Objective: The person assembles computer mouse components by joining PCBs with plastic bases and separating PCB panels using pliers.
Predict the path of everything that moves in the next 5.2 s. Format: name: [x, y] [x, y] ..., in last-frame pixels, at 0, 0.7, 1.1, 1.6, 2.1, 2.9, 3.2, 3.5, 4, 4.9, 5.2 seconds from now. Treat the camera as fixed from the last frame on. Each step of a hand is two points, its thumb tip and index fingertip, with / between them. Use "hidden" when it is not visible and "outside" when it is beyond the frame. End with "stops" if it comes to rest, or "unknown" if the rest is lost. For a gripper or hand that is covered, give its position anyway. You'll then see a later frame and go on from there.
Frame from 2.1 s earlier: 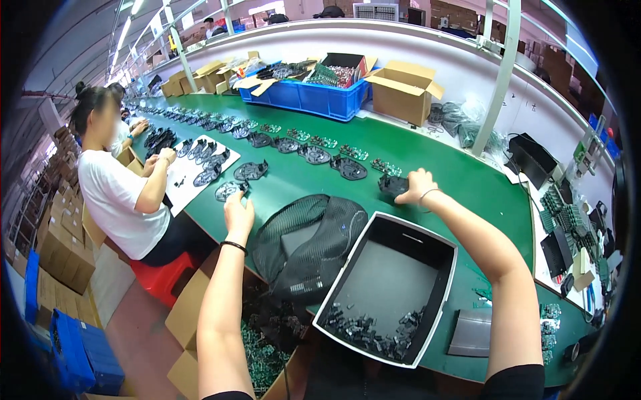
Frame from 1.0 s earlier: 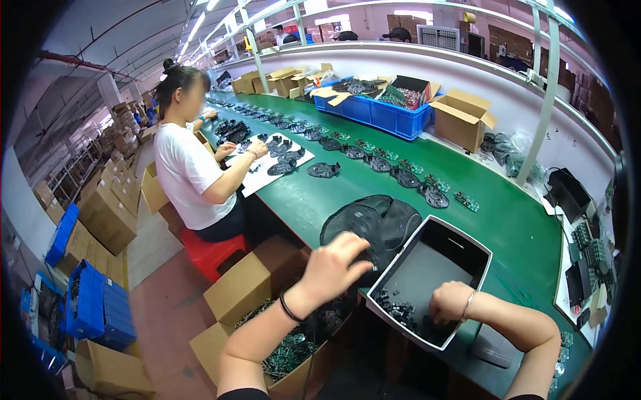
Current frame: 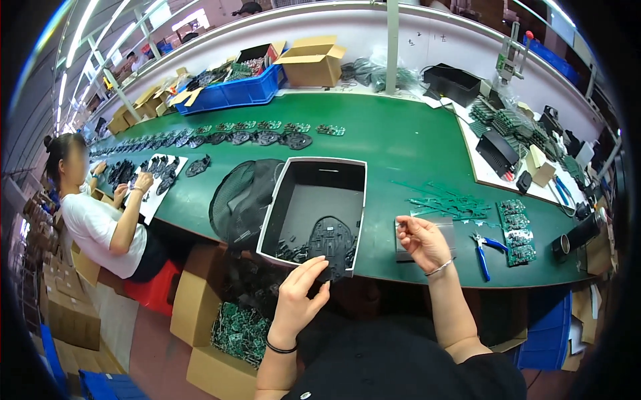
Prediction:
black plastic mouse base: [330, 246] [336, 250] [339, 252] [341, 252] [340, 262] [339, 253] [327, 233] [336, 133] [318, 141] [309, 140] [309, 140]
black plastic mouse base: [198, 166] [198, 166] [198, 166] [198, 166] [198, 166] [198, 166] [198, 166] [198, 166] [199, 165] [202, 155] [257, 189]
left hand: [325, 283]/[325, 263] [328, 289]/[331, 270] [328, 290]/[332, 271] [330, 290]/[335, 271] [329, 289]/[337, 272] [325, 287]/[333, 269] [315, 270]/[320, 242] [256, 211]/[255, 204] [212, 172]/[205, 168] [206, 171]/[203, 170] [251, 224]/[248, 218]
right hand: [412, 219]/[398, 220] [406, 230]/[400, 228] [404, 226]/[396, 223] [392, 228]/[392, 225] [340, 247]/[337, 241] [366, 270]/[331, 230] [357, 243]/[332, 203] [351, 149]/[351, 121] [324, 156]/[335, 129] [352, 264]/[345, 262] [350, 235]/[344, 232]

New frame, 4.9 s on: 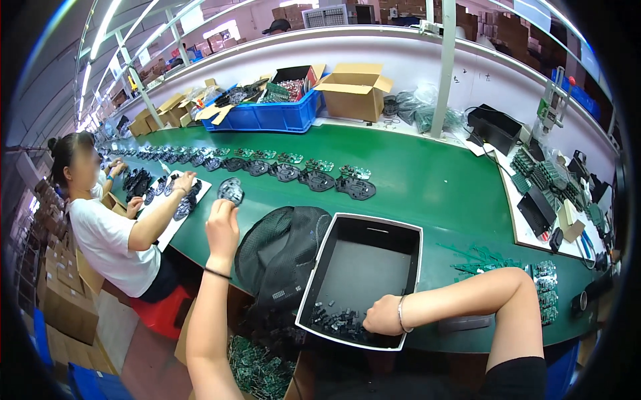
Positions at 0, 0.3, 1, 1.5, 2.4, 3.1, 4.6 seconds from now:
black plastic mouse base: [230, 192] [302, 256] [405, 309] [403, 316] [404, 314] [409, 309] hidden
small black plastic clip: hidden [384, 300] [445, 291] [406, 297] hidden hidden hidden
left hand: [233, 209]/[230, 207] [289, 291]/[287, 285] [378, 337]/[381, 333] [380, 336]/[386, 332] [382, 339]/[386, 334] [384, 337]/[393, 328] [281, 365]/[269, 359]
right hand: [387, 326]/[379, 323] [394, 306]/[388, 301] [453, 295]/[445, 286] [412, 296]/[413, 290] [404, 302]/[401, 290] [434, 319]/[413, 285] [449, 330]/[445, 329]

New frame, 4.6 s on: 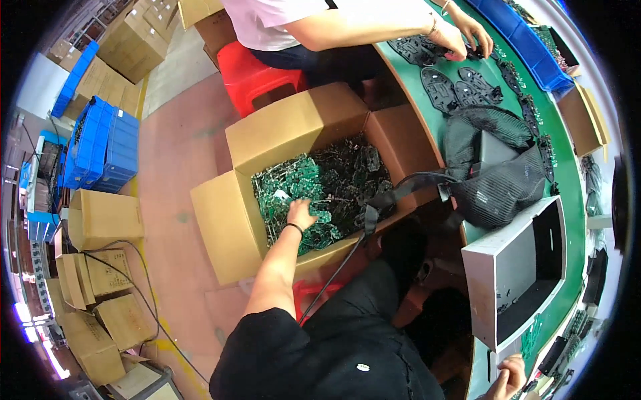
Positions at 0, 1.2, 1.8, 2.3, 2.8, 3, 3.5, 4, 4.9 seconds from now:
green mouse circuit board: hidden hidden hidden [438, 160] [500, 267] [511, 298] stops
green mouse circuit board: hidden hidden hidden [426, 119] [583, 245] [583, 258] [580, 299] [542, 289] [549, 294]
green mouse circuit board: hidden hidden hidden [396, 123] [592, 258] [593, 269] [591, 294] [580, 276] [580, 290]
left hand: [314, 218]/[309, 202] [310, 216]/[318, 201] [277, 183]/[273, 171] [404, 152]/[410, 124] [567, 239]/[569, 232] [566, 251]/[570, 238] [581, 261]/[573, 254] [573, 224]/[561, 246] [567, 236]/[560, 240]
right hand: [507, 366]/[505, 362] [495, 361]/[494, 361] [500, 367]/[497, 366] [507, 353]/[522, 328] [563, 256]/[556, 239] [570, 277]/[570, 263] [582, 290]/[587, 279] [539, 280]/[540, 262] [571, 271]/[573, 264]

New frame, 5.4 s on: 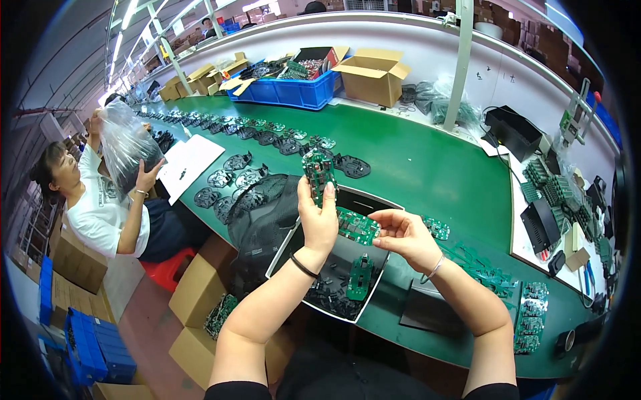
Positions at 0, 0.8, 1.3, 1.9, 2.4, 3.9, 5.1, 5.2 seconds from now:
green mouse circuit board: [357, 226] [366, 151] [339, 146] [339, 146] [339, 146] [351, 144] [353, 138] [353, 138]
green mouse circuit board: [319, 175] [317, 176] [324, 169] [339, 157] [385, 156] stops
green mouse circuit board: hidden hidden hidden [309, 182] [302, 179] [310, 175] [413, 154] [435, 165]
left hand: [330, 185]/[322, 176] [302, 187]/[324, 184] [315, 182]/[328, 177] [299, 187]/[312, 184] [295, 187]/[302, 184] [298, 192]/[309, 187] [342, 191]/[346, 186] [347, 190]/[351, 188]
right hand: [375, 242]/[369, 217] [374, 153]/[375, 149] [358, 139]/[357, 136] [354, 155]/[354, 149] [400, 159]/[402, 158] [355, 143]/[352, 138] [422, 156]/[421, 149] [444, 166]/[445, 161]

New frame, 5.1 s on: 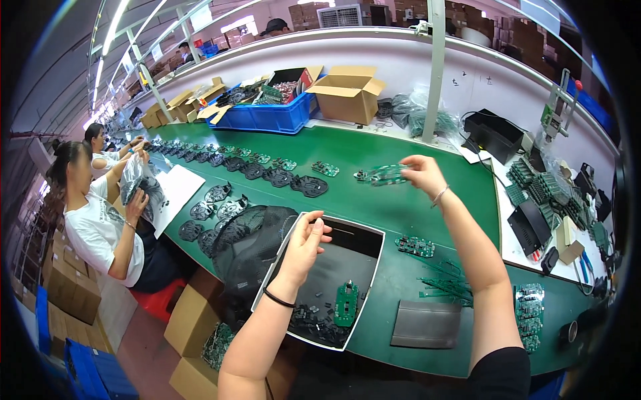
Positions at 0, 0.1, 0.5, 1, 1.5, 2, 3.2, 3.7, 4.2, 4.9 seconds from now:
green mouse circuit board: [347, 304] [347, 304] [347, 304] [347, 304] [345, 305] [340, 289] [474, 217] [479, 218] [463, 206] [455, 217]
green mouse circuit board: [415, 246] [415, 246] [415, 246] [415, 246] [419, 236] [446, 204] [442, 202] [434, 197] [422, 198] [422, 198]
green mouse circuit board: [367, 177] [367, 177] [370, 176] [349, 172] stops
green mouse circuit board: [391, 175] [414, 182] [405, 183] [393, 185] stops
left hand: [319, 221]/[324, 215] [325, 220]/[330, 216] [325, 227]/[329, 224] [326, 224]/[329, 220] [353, 295]/[349, 273] [337, 280]/[330, 271] [314, 306]/[316, 302] [232, 308]/[232, 303] [212, 297]/[215, 296] [213, 252]/[203, 267]
right hand: [401, 174]/[399, 167] [425, 180]/[426, 174] [385, 181]/[389, 170] [420, 222]/[423, 218] [434, 235]/[434, 232] [442, 198]/[446, 188] [475, 207]/[480, 205] [436, 202]/[439, 186] [444, 203]/[447, 183] [355, 234]/[352, 225]

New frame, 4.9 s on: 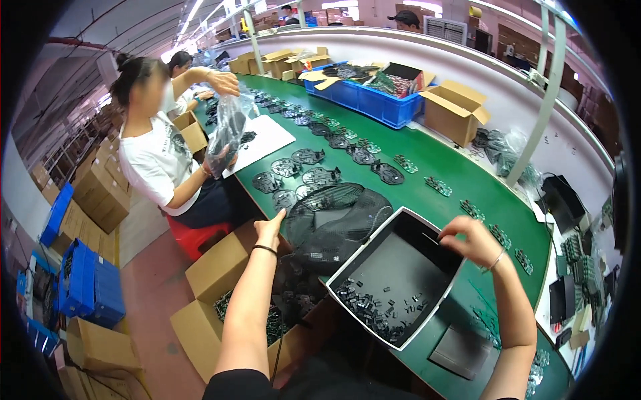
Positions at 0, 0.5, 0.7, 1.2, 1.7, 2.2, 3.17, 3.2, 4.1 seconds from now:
black plastic mouse base: [284, 201] [272, 215] [264, 219] [403, 249] [405, 286] [405, 293] [409, 294] [410, 294] [410, 300]
left hand: [283, 210]/[264, 221] [269, 218]/[270, 220] [257, 220]/[260, 222] [385, 232]/[389, 235] [390, 263]/[392, 269] [393, 270]/[395, 275] [398, 271]/[400, 276] [398, 271]/[400, 276] [403, 275]/[405, 280]
right hand: [445, 245]/[443, 236] [391, 324]/[389, 322] [399, 323]/[391, 322] [403, 323]/[392, 322] [464, 279]/[458, 284] [458, 281]/[453, 278] [465, 279]/[453, 278] [465, 278]/[453, 278] [469, 278]/[462, 277]

